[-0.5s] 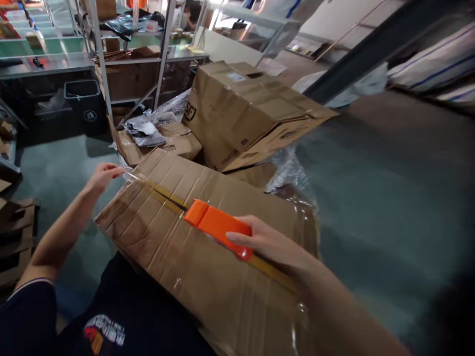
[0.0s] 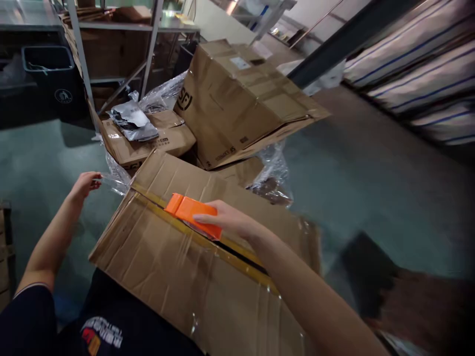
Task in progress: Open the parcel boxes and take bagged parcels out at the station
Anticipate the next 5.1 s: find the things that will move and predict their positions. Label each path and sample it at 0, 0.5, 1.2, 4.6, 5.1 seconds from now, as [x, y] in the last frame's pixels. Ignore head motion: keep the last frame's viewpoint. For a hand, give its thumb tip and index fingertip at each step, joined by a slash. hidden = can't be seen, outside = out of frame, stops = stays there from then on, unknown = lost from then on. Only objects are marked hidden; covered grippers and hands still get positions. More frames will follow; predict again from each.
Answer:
orange tape dispenser: [194, 216] [204, 215] [205, 213] [351, 340] hidden
left hand: [105, 173]/[101, 177] [130, 192]/[127, 194] [128, 204]/[119, 211] [315, 348]/[329, 318] outside/[350, 352]
right hand: [193, 218]/[198, 225] [202, 216]/[204, 225] [196, 214]/[206, 219] [340, 341]/[360, 349] unknown

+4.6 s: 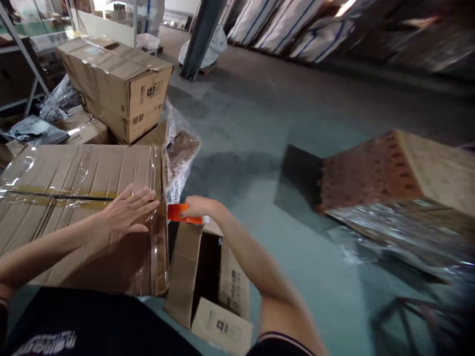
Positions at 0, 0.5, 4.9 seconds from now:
orange tape dispenser: [186, 213] hidden outside
left hand: [148, 228]/[156, 204] [176, 221]/[174, 218] [31, 169]/[30, 169]

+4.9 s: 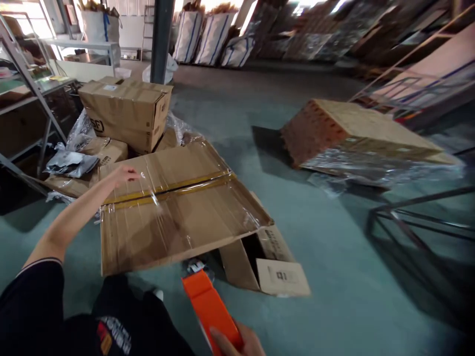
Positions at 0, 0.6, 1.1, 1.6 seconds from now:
orange tape dispenser: [212, 311] [137, 216] [137, 234] [146, 296]
large cardboard box with yellow-taped seam: [178, 203] [170, 199] [168, 200] [164, 193]
left hand: [144, 178]/[138, 180] [127, 157]/[122, 161] [123, 168]/[127, 161] [130, 238]/[145, 224]
right hand: [207, 314]/[210, 330] [131, 212]/[135, 227] [131, 237]/[137, 251] [139, 304]/[142, 310]

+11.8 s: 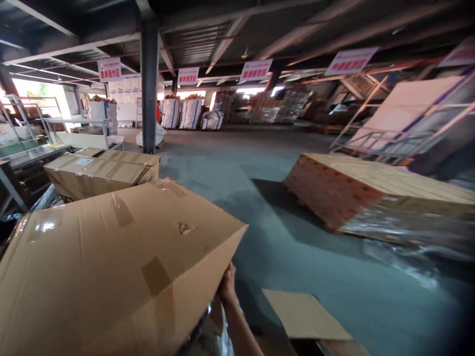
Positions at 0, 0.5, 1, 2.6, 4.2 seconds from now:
large cardboard box with yellow-taped seam: hidden [121, 287] outside [109, 312] hidden

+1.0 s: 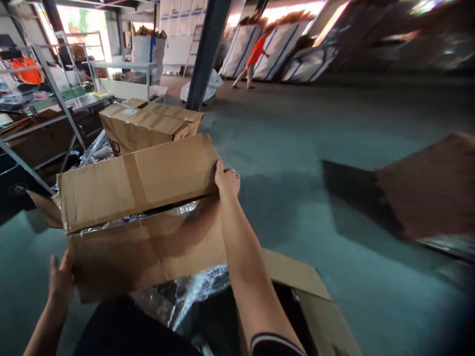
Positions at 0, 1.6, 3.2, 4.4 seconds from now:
large cardboard box with yellow-taped seam: [145, 218] [153, 200] [44, 250] outside
dark plastic-bagged parcel: hidden hidden [114, 198] [60, 197]
left hand: [57, 247]/[74, 240] [97, 236]/[86, 253] [87, 252]/[92, 257] [64, 206]/[62, 197]
right hand: [218, 162]/[218, 174] [159, 267]/[161, 267] [114, 198]/[128, 193] [88, 212]/[110, 209]

